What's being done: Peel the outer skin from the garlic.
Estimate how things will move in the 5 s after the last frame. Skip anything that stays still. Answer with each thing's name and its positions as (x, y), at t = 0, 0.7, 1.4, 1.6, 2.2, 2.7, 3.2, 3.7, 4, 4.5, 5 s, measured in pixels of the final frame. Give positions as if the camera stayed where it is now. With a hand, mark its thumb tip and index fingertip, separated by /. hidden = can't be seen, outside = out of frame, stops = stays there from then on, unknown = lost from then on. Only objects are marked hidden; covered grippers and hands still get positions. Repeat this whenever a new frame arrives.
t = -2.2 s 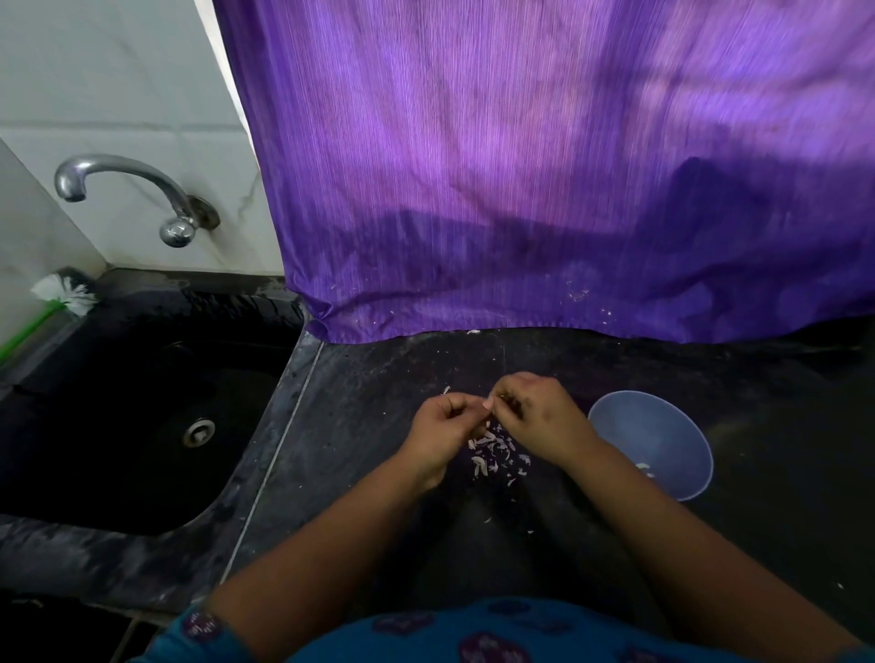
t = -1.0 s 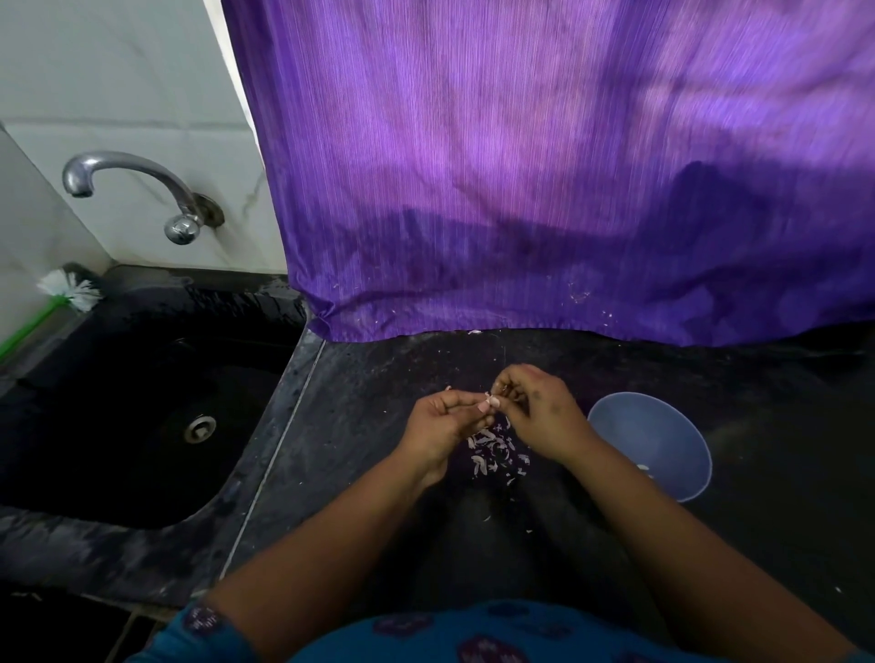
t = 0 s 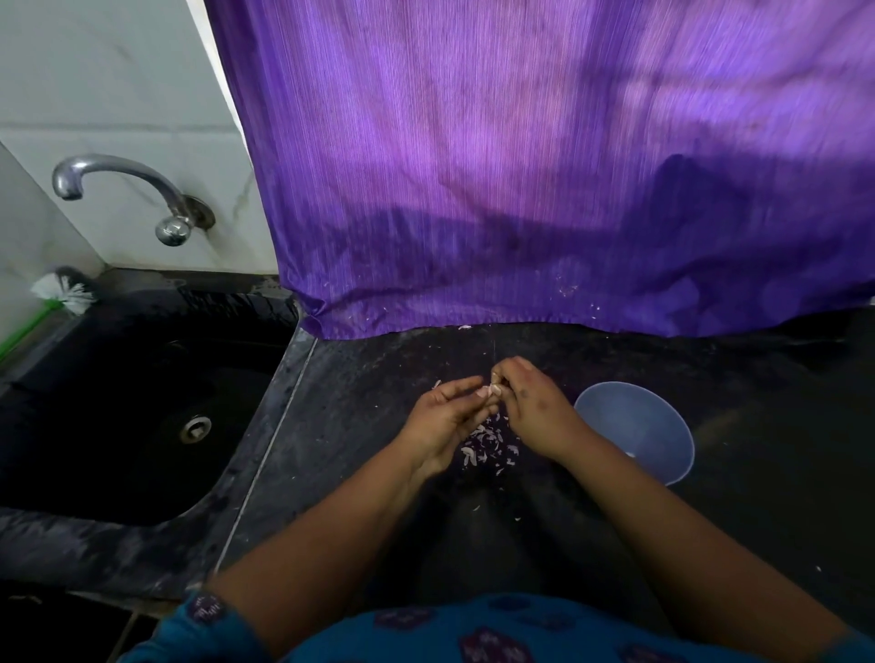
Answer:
small garlic clove: (492, 391) (490, 391) (502, 389) (502, 388) (495, 387) (496, 396) (504, 402) (496, 397) (491, 381) (494, 365) (492, 359)
left hand: (486, 394)/(488, 381) (491, 401)/(492, 386) (498, 394)/(502, 383) (501, 393)/(503, 381) (499, 397)/(496, 383) (503, 406)/(498, 396) (509, 413)/(508, 405) (498, 405)/(499, 392) (491, 388)/(495, 379) (486, 370)/(495, 362) (491, 373)/(496, 358)
right hand: (497, 386)/(494, 389) (512, 392)/(510, 378) (508, 390)/(508, 387) (509, 387)/(506, 389) (501, 388)/(501, 384) (501, 393)/(496, 396) (508, 402)/(502, 404) (494, 398)/(496, 388) (488, 384)/(493, 375) (488, 369)/(494, 362) (491, 360)/(491, 359)

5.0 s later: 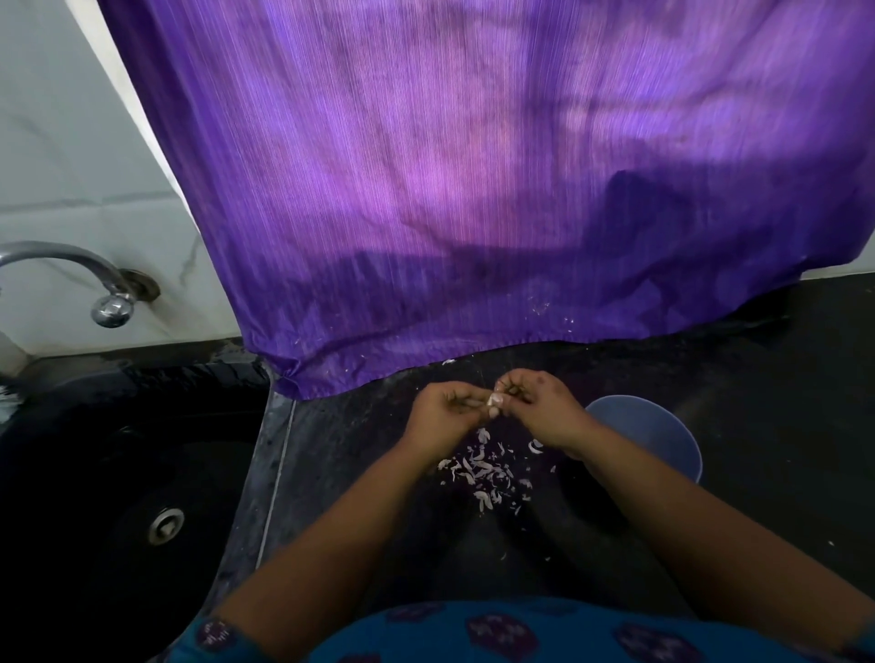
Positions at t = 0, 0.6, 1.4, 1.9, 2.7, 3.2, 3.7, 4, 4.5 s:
small garlic clove: (495, 399) (474, 390) (482, 398) (486, 399) (483, 396) (476, 395) (469, 395) (475, 400) (479, 400)
left hand: (496, 413)/(500, 398) (474, 400)/(476, 389) (479, 405)/(483, 394) (478, 409)/(482, 398) (485, 408)/(483, 399) (477, 403)/(483, 395) (473, 405)/(474, 396) (472, 405)/(479, 400) (475, 407)/(481, 407)

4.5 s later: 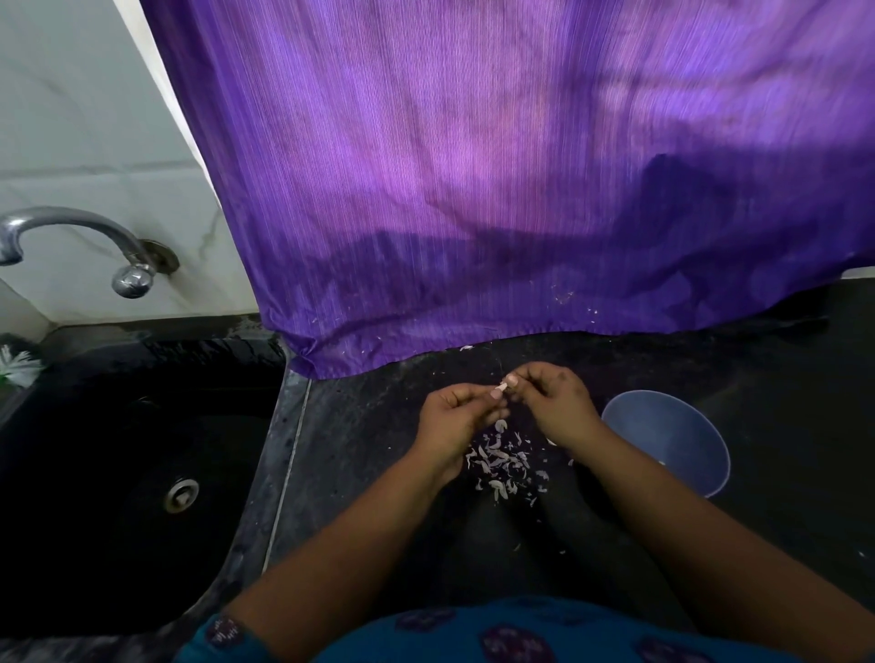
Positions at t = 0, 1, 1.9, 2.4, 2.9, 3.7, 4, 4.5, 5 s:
left hand: (498, 396)/(503, 396) (498, 395)/(503, 397) (491, 397)/(499, 392) (495, 397)/(503, 395) (497, 399)/(502, 403) (496, 400)/(500, 404) (495, 405)/(500, 413) (496, 406)/(501, 411) (498, 408)/(501, 397)
right hand: (507, 377)/(505, 389) (504, 390)/(500, 388) (519, 383)/(507, 393) (500, 397)/(500, 391) (506, 399)/(504, 387) (501, 397)/(498, 397) (502, 403)/(497, 402) (502, 405)/(503, 404) (503, 397)/(503, 399)

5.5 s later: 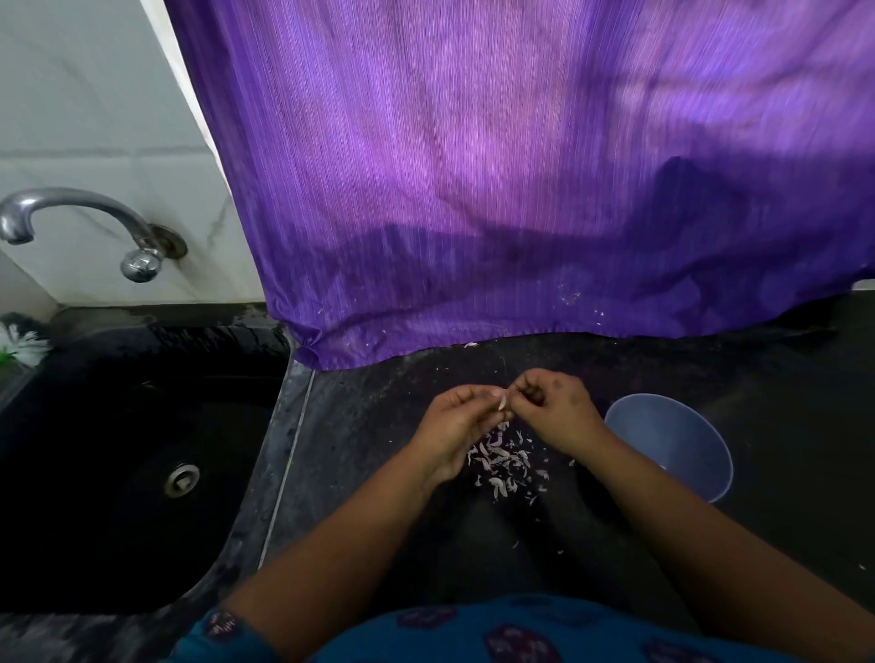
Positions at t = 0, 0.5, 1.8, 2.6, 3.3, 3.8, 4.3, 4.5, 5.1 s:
small garlic clove: (503, 401) (494, 399) (507, 415) (532, 450) (637, 435) (634, 439) stops
left hand: (501, 398)/(508, 396) (494, 401)/(502, 389) (498, 421)/(508, 414) (528, 451)/(534, 447) (510, 444)/(520, 451) (471, 459)/(468, 446) (472, 457)/(466, 453) (495, 449)/(485, 434) (502, 438)/(504, 432)
right hand: (507, 396)/(507, 399) (525, 389)/(515, 404) (516, 408)/(505, 424) (530, 447)/(534, 432) (635, 429)/(640, 435) (546, 435)/(543, 432) (508, 442)/(500, 436) (507, 426)/(505, 418) (508, 432)/(505, 423)

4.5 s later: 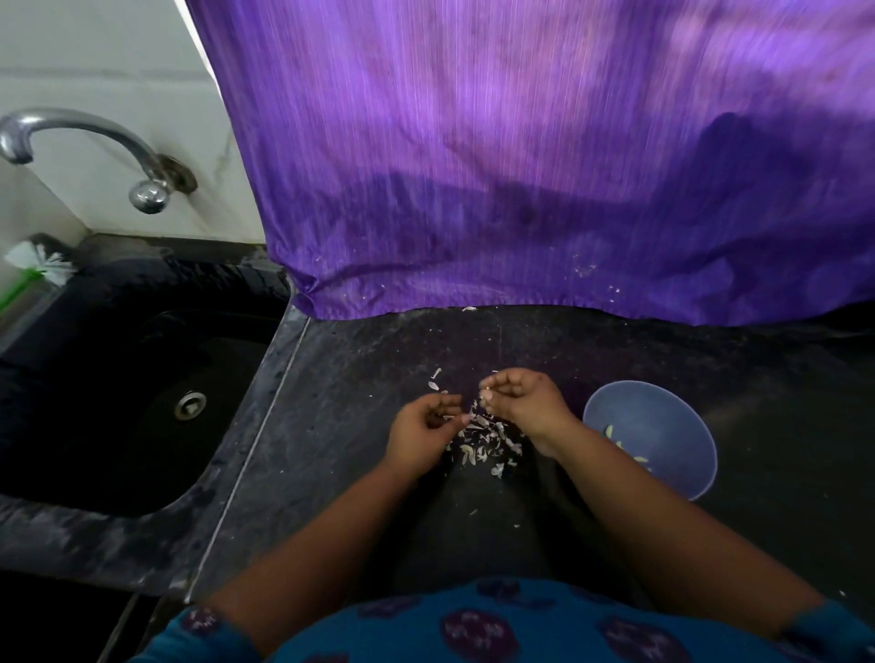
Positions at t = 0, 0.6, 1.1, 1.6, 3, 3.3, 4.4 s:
left hand: (468, 417)/(461, 401) (475, 408)/(477, 402) (477, 402)/(480, 397) (479, 405)/(484, 398) (479, 394)/(486, 386) (488, 398)/(492, 378) (476, 391)/(476, 370)

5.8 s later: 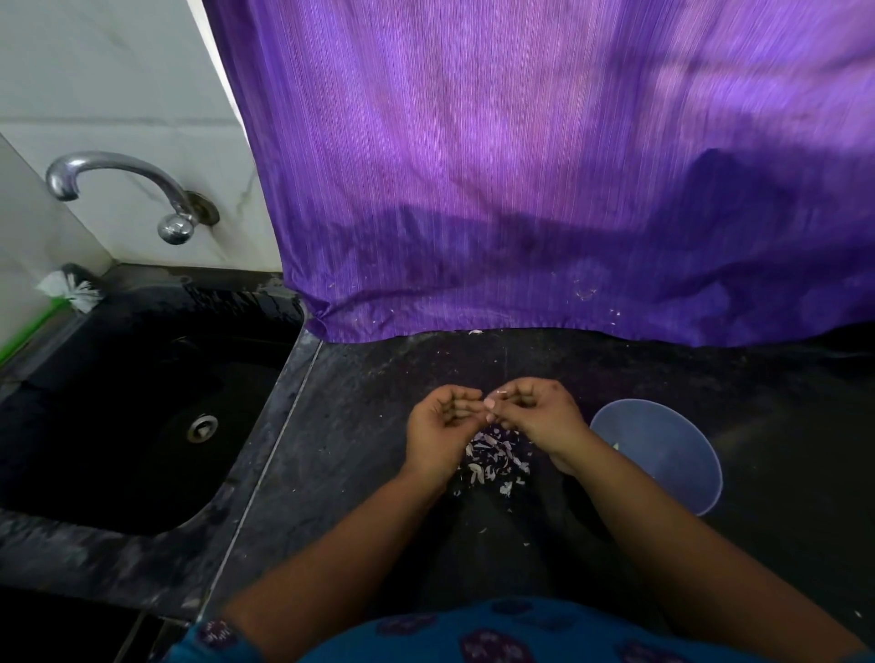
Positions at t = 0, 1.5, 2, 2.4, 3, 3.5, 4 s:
left hand: (490, 418)/(481, 399) (475, 396)/(480, 390) (481, 405)/(484, 393) (479, 407)/(482, 397) (480, 405)/(485, 401) (484, 411)/(489, 405) (485, 412)/(491, 406)

